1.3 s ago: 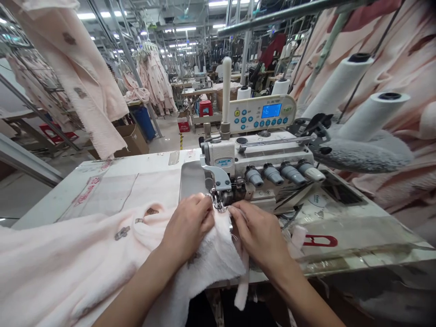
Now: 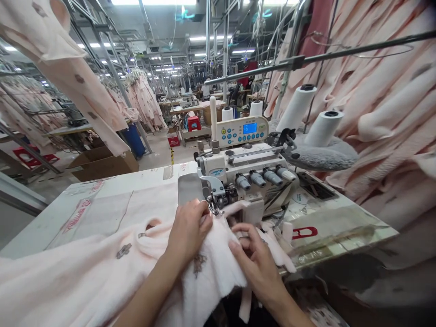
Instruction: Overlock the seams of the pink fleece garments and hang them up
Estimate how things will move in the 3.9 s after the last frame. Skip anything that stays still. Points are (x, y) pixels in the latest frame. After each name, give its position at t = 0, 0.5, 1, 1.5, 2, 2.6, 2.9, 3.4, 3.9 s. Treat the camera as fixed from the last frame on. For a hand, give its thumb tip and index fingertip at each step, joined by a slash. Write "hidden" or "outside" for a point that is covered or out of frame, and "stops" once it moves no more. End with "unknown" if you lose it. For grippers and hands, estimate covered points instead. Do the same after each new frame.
pink fleece garment with bear print: (109, 277) (118, 265) (100, 290) (88, 309) (80, 322) (87, 306) (86, 294) (62, 298) outside
left hand: (208, 212)/(207, 220) (207, 208)/(207, 214) (205, 202)/(205, 208) (221, 268)/(235, 253) (234, 277)/(242, 260) (203, 206)/(201, 204) (199, 196)/(198, 194) (188, 179)/(182, 175) (239, 293)/(234, 293)
right hand: (232, 240)/(226, 230) (230, 233)/(220, 217) (229, 230)/(227, 217) (236, 261)/(234, 240) (236, 251)/(227, 243) (242, 260)/(232, 258) (235, 235)/(226, 233) (232, 255)/(224, 246) (225, 245)/(219, 256)

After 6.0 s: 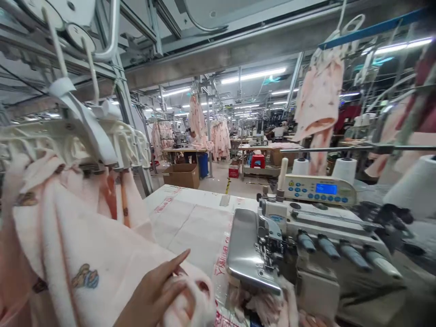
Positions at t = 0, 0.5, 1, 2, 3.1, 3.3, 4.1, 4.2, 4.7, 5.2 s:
pink fleece garment with bear print: hidden hidden (63, 298) (114, 309) (179, 249) (179, 249) (181, 249) (181, 250) (174, 251) (175, 258)

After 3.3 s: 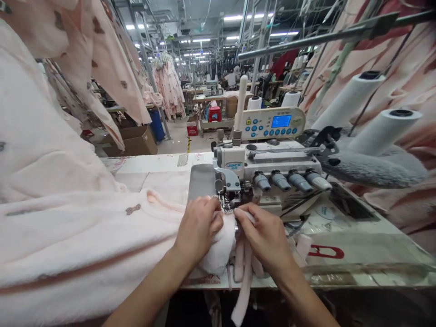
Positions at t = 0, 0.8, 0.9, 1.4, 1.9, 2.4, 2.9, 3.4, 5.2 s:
pink fleece garment with bear print: (102, 250) (106, 248) (105, 249) (85, 262) (86, 273) (96, 256) (117, 238) (120, 247) outside
left hand: (218, 211)/(220, 216) (218, 210)/(219, 215) (217, 209)/(219, 214) (213, 259)/(223, 245) (232, 287)/(242, 280) (214, 213)/(212, 215) (216, 207)/(213, 211) (225, 271)/(239, 257) (192, 179)/(186, 173)
right hand: (239, 210)/(235, 217) (240, 210)/(239, 212) (241, 210)/(239, 212) (225, 255)/(223, 245) (237, 254)/(231, 266) (236, 247)/(232, 219) (237, 238)/(232, 212) (241, 257)/(243, 230) unknown

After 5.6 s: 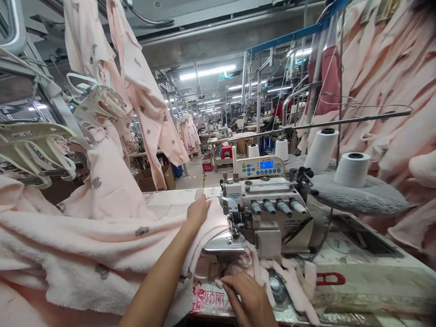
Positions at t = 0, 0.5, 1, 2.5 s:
pink fleece garment with bear print: (102, 254) (103, 256) (104, 276) (97, 312)
left hand: (210, 206)/(205, 202) (195, 211)/(192, 208) (247, 256)/(242, 271) (193, 285)/(194, 261)
right hand: (228, 287)/(222, 288) (229, 288)/(224, 288) (248, 248)/(243, 259) (243, 302)/(237, 286)

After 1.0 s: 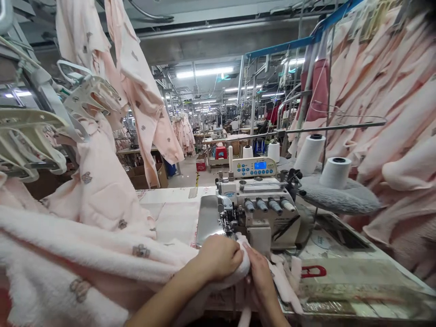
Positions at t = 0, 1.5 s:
pink fleece garment with bear print: (95, 272) (91, 307)
left hand: (240, 251)/(235, 266) (188, 278)/(189, 256)
right hand: (241, 244)/(236, 254) (236, 292)/(231, 279)

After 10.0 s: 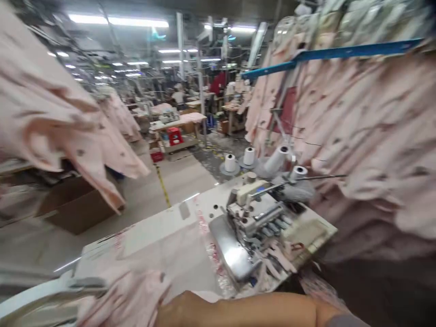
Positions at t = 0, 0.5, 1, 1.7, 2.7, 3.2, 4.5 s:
metal tweezers: hidden (289, 232) (310, 218) (300, 274) (281, 250) (289, 258) (291, 205)
right hand: outside (288, 234)/(284, 234) (298, 222)/(294, 217) (292, 277)/(286, 266) (276, 252)/(273, 246) (284, 264)/(280, 258) (284, 207)/(283, 206)

